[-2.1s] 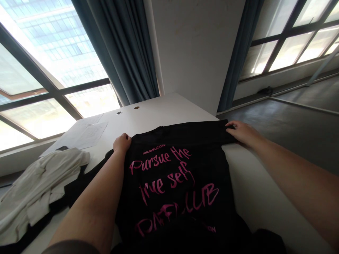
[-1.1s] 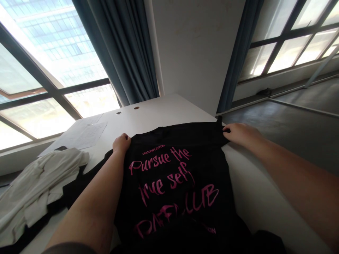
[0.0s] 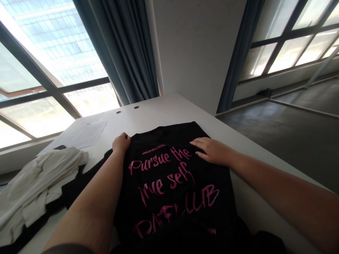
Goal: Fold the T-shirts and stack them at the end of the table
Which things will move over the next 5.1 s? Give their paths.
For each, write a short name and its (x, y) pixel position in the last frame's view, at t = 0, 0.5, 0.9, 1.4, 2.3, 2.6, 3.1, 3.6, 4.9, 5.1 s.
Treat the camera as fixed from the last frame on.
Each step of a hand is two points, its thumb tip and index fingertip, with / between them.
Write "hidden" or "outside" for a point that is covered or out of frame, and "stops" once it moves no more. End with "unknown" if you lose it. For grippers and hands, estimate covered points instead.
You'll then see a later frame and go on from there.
black T-shirt with pink lettering: (174, 186) (174, 186) (174, 186) (173, 185) (170, 186) (169, 186) (172, 197) (173, 205) (168, 206) (170, 208)
left hand: (128, 137)/(128, 138) (128, 137)/(128, 138) (128, 137)/(128, 138) (128, 137)/(128, 139) (129, 137)/(128, 139) (132, 137)/(132, 137) outside/(202, 222) outside unknown
right hand: (195, 152)/(188, 144) (199, 149)/(193, 146) (194, 153)/(188, 147) (193, 160)/(186, 146) (190, 159)/(185, 144) (190, 159)/(185, 144) (190, 159)/(185, 144) (190, 154)/(185, 145) stops

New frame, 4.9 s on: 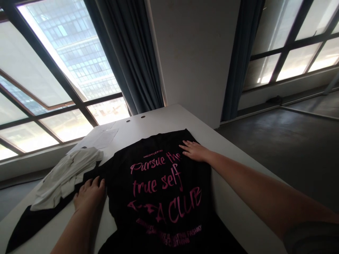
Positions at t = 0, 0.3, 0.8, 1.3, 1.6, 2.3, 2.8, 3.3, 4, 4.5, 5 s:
black T-shirt with pink lettering: (162, 196) (162, 196) (163, 197) (164, 197) (165, 198) (166, 197) (165, 197) (165, 197) (166, 197) (169, 196) (165, 196)
right hand: (183, 153)/(179, 146) (183, 154)/(180, 146) (183, 154)/(181, 146) (184, 154)/(181, 146) (184, 154)/(181, 146) (185, 153)/(181, 146) (184, 154)/(181, 146) (184, 154)/(181, 146) (185, 153)/(181, 146) (184, 154)/(181, 147) (160, 158)/(157, 151)

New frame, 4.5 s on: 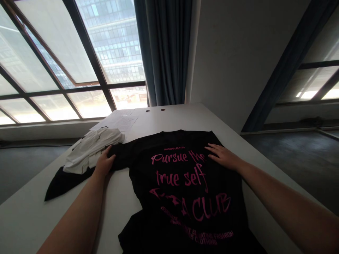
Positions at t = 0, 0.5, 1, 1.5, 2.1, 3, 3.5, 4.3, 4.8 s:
right hand: (209, 156)/(204, 148) (183, 154)/(180, 147) (141, 158)/(143, 148) (135, 174)/(133, 163) (141, 149)/(143, 142) (169, 152)/(169, 144) (182, 160)/(182, 150) stops

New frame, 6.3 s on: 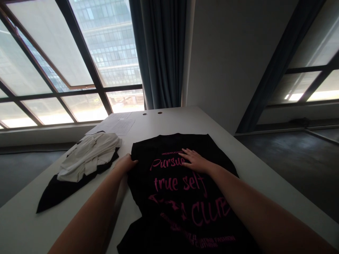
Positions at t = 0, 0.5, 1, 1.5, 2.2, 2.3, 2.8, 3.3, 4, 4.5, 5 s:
black T-shirt with pink lettering: (182, 198) (182, 197) (182, 196) (183, 195) (183, 193) (183, 192) (179, 185) (179, 185) (177, 185) (178, 183) (177, 188)
left hand: (137, 160)/(132, 159) (137, 159)/(132, 154) (138, 156)/(137, 154) (134, 154)/(133, 154) (141, 149)/(136, 143) (141, 148)/(136, 141) (142, 142)/(138, 137) (154, 144)/(150, 139) (153, 143)/(152, 138) (150, 151)/(151, 147) (129, 195)/(127, 179)

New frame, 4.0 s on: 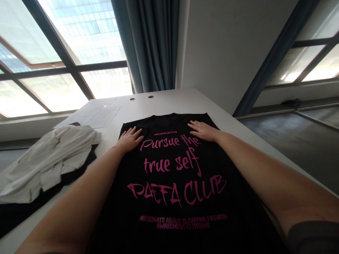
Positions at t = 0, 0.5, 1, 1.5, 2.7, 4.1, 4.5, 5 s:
black T-shirt with pink lettering: (175, 185) (176, 186) (177, 200) (182, 241) (176, 204) (176, 194) (176, 197) (176, 198)
left hand: (143, 136)/(141, 129) (138, 148)/(140, 142) (106, 220)/(104, 193) outside (146, 169)/(140, 156) (139, 162)/(124, 152) (136, 166)/(125, 156) (119, 184)/(120, 167)
right hand: (190, 133)/(187, 125) (195, 145)/(191, 134) (242, 190)/(241, 169) outside (187, 171)/(189, 153) (209, 154)/(217, 143) (217, 168)/(218, 152) (227, 184)/(226, 164)

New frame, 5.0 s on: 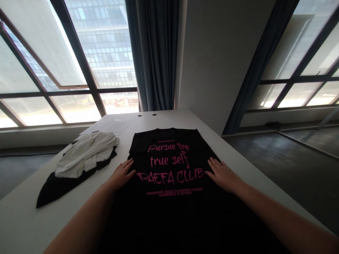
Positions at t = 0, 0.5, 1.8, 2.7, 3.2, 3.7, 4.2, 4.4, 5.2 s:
black T-shirt with pink lettering: (173, 182) (173, 184) (176, 172) (170, 170) (170, 175) (176, 179) (182, 178) (182, 179) (186, 184)
left hand: (134, 171)/(134, 161) (135, 172)/(134, 162) (145, 174)/(146, 164) (125, 172)/(123, 174) (126, 195)/(124, 186) (153, 238)/(157, 224) (171, 236)/(172, 205) (168, 237)/(172, 205) outside/(179, 223)
right hand: (205, 172)/(207, 161) (212, 187)/(208, 170) (145, 136)/(150, 132) (135, 140)/(135, 136) (141, 129)/(142, 129) unknown

